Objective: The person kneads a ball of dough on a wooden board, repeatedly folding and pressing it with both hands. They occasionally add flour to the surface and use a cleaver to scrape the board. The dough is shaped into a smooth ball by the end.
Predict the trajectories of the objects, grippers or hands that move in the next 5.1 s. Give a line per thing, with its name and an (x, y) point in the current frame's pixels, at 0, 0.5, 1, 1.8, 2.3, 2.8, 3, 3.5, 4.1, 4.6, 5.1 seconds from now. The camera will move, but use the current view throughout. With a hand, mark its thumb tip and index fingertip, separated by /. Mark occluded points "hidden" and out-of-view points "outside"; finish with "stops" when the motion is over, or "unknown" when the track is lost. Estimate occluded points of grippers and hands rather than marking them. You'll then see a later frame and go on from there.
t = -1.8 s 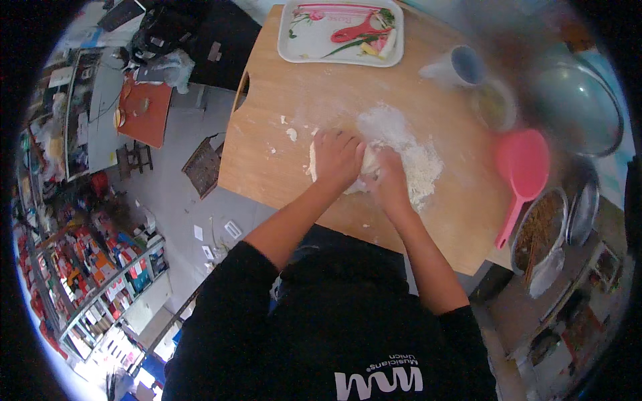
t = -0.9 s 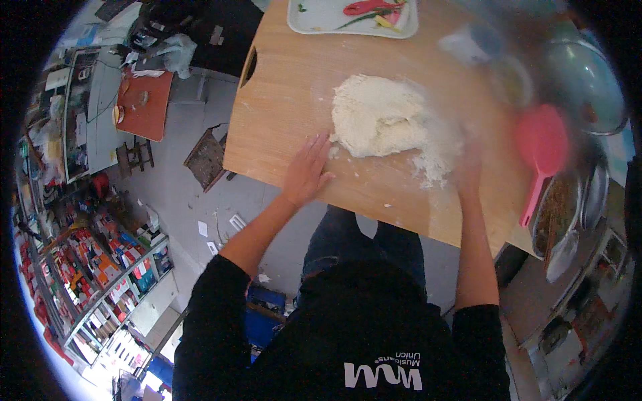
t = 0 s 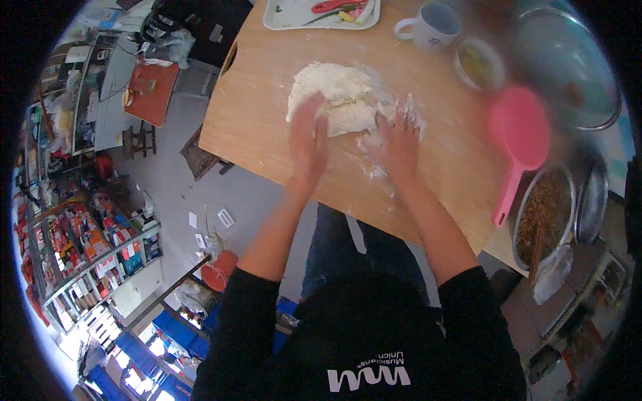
ball of pale dough: (333, 98) (351, 120) (352, 132) (344, 139) (348, 125) (345, 138) (338, 144) (337, 129) (351, 130) (329, 135) (323, 133)
left hand: (323, 120)/(321, 98) (331, 96)/(314, 91) (358, 78)/(357, 83) (372, 97)/(367, 95) (347, 73)/(340, 76) (350, 98)/(343, 103) (345, 120)/(348, 115) (350, 72)/(345, 87) (359, 72)/(354, 85) (362, 99)/(354, 102) (358, 113)/(351, 116)
right hand: (371, 138)/(381, 112) (415, 124)/(420, 119) (376, 114)/(379, 109) (351, 127)/(355, 128) (387, 132)/(388, 130) (344, 145)/(362, 118) (346, 159)/(352, 133) (350, 132)/(357, 108) (368, 110)/(371, 99) (362, 142)/(376, 120) (352, 153)/(364, 130)

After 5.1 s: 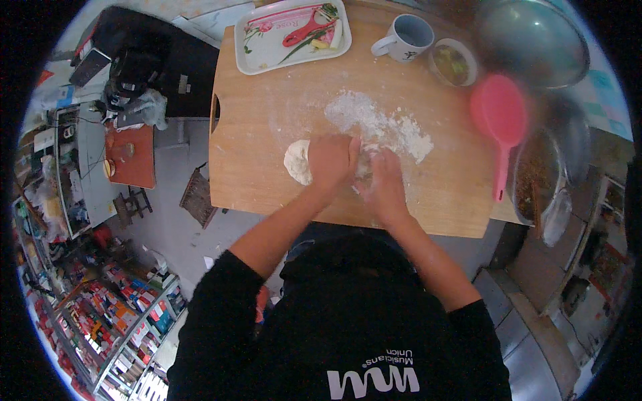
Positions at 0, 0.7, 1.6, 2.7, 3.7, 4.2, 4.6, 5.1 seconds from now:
ball of pale dough: (329, 165) (344, 143) (322, 146) (324, 146) (309, 149) (315, 155) (330, 159) (336, 158)
left hand: (358, 142)/(351, 144) (342, 85)/(337, 100) (332, 89)/(333, 110) (309, 123)/(307, 123) (269, 124)/(285, 130) (282, 156)/(290, 157) (292, 160)/(307, 159) (314, 126)/(311, 131)
right hand: (361, 178)/(368, 156) (358, 134)/(362, 111) (331, 154)/(336, 126) (392, 162)/(410, 141) (370, 170)/(365, 156) (368, 134)/(372, 126) (348, 130)/(352, 130) (357, 149)/(353, 139)

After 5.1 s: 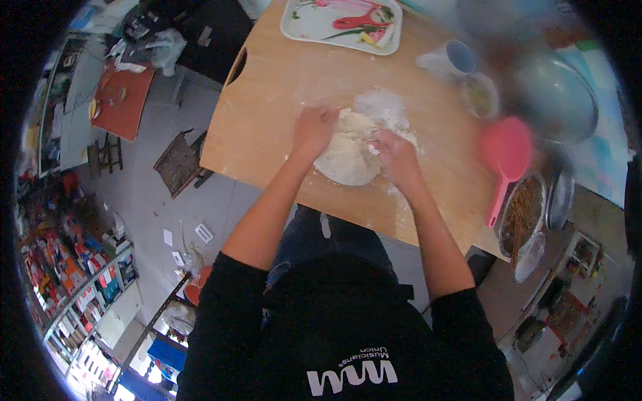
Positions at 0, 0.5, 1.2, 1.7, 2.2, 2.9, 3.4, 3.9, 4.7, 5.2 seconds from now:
ball of pale dough: (349, 148) (350, 149) (349, 147) (351, 145) (371, 166) (372, 162) (372, 141) (360, 160) (360, 157) (358, 149)
left hand: (334, 111)/(327, 116) (334, 126)/(322, 118) (321, 129)/(314, 125) (323, 98)/(330, 117) (405, 150)/(389, 134) (392, 128)/(383, 128) (405, 105)/(387, 112) (394, 151)/(386, 148) (386, 139)/(375, 137) (392, 133)/(372, 132)
right hand: (375, 145)/(372, 134) (406, 154)/(416, 145) (382, 135)/(385, 129) (354, 133)/(361, 108) (383, 166)/(391, 151) (380, 178)/(394, 154) (393, 139)/(400, 125) (386, 167)/(393, 155) (384, 176)/(399, 152) (375, 179)/(396, 153)

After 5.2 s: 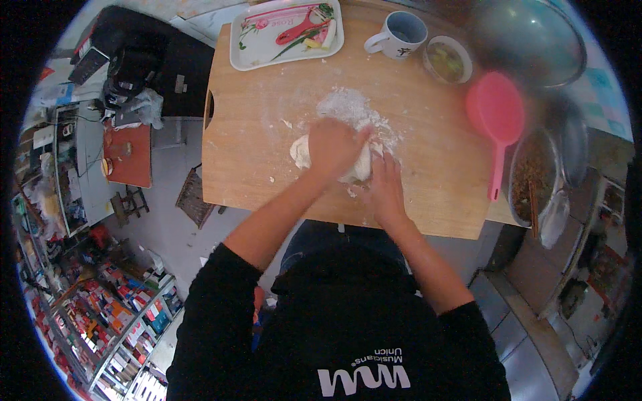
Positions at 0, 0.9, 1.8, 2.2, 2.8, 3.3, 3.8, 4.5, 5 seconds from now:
ball of pale dough: (336, 155) (346, 148) (330, 157) (329, 164) (327, 169) (333, 144) (404, 152) (436, 173) (430, 173)
left hand: (364, 130)/(348, 134) (334, 110)/(328, 116) (326, 96)/(331, 111) (347, 130)/(342, 127) (344, 154)/(340, 148) (352, 111)/(349, 111) (304, 160)/(271, 142) (333, 99)/(321, 72) (350, 104)/(348, 79)
right hand: (360, 180)/(373, 149) (357, 134)/(363, 110) (346, 156)/(349, 124) (354, 160)/(353, 135) (346, 171)/(348, 148) (351, 138)/(356, 110) (421, 163)/(430, 148) (452, 183)/(457, 174) (448, 183)/(453, 173)

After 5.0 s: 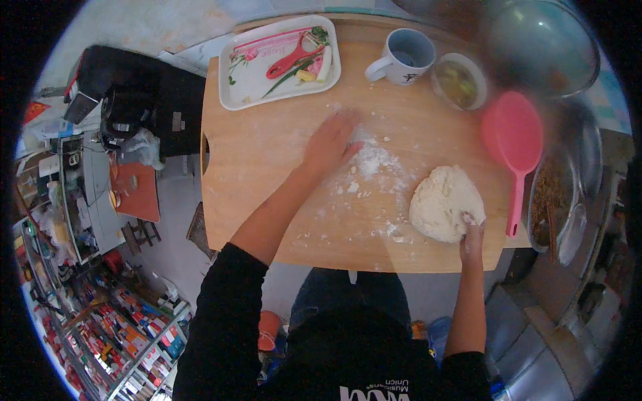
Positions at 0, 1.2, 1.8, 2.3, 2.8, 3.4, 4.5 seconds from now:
ball of pale dough: (445, 204) (441, 214) (459, 231) (466, 228) (460, 234) (449, 237) (449, 243)
left hand: (355, 138)/(351, 109) (438, 155)/(453, 133) (320, 256)/(298, 213) (399, 269)/(416, 238) (403, 248)/(418, 220) (354, 201)/(328, 165) (421, 176)/(406, 142)
right hand: (465, 215)/(469, 201) (461, 226)/(466, 213) (478, 246)/(474, 230) (487, 245)/(479, 229) (483, 252)/(473, 233) (476, 256)/(466, 231) (472, 261)/(469, 241)

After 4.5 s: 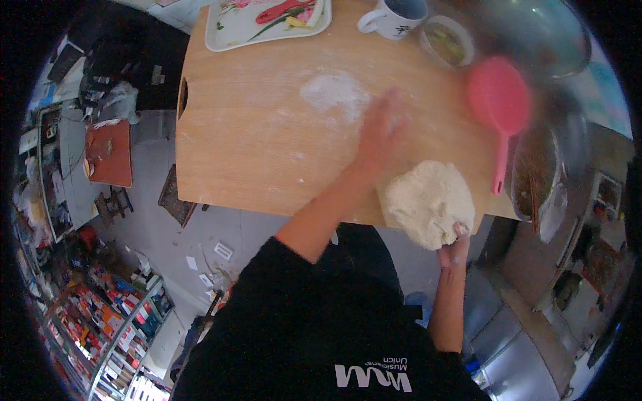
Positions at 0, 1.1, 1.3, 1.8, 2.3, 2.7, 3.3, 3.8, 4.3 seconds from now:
ball of pale dough: (429, 204) (344, 163) (354, 182) (368, 143) (355, 157) (357, 140) (365, 133) (359, 154) (374, 148)
left hand: (403, 129)/(390, 94) (350, 111)/(346, 132) (375, 167)/(367, 157) (405, 101)/(391, 105) (390, 150)/(383, 143) (391, 92)/(380, 104) (396, 96)/(382, 100) (404, 135)/(398, 129) (407, 108)/(394, 111)
right hand: (454, 222)/(450, 204) (343, 172)/(349, 129) (368, 190)/(381, 157) (402, 124)/(406, 112) (372, 172)/(387, 149) (379, 148)/(390, 116) (386, 129)/(395, 113) (386, 164)/(406, 139) (387, 162)/(412, 138)

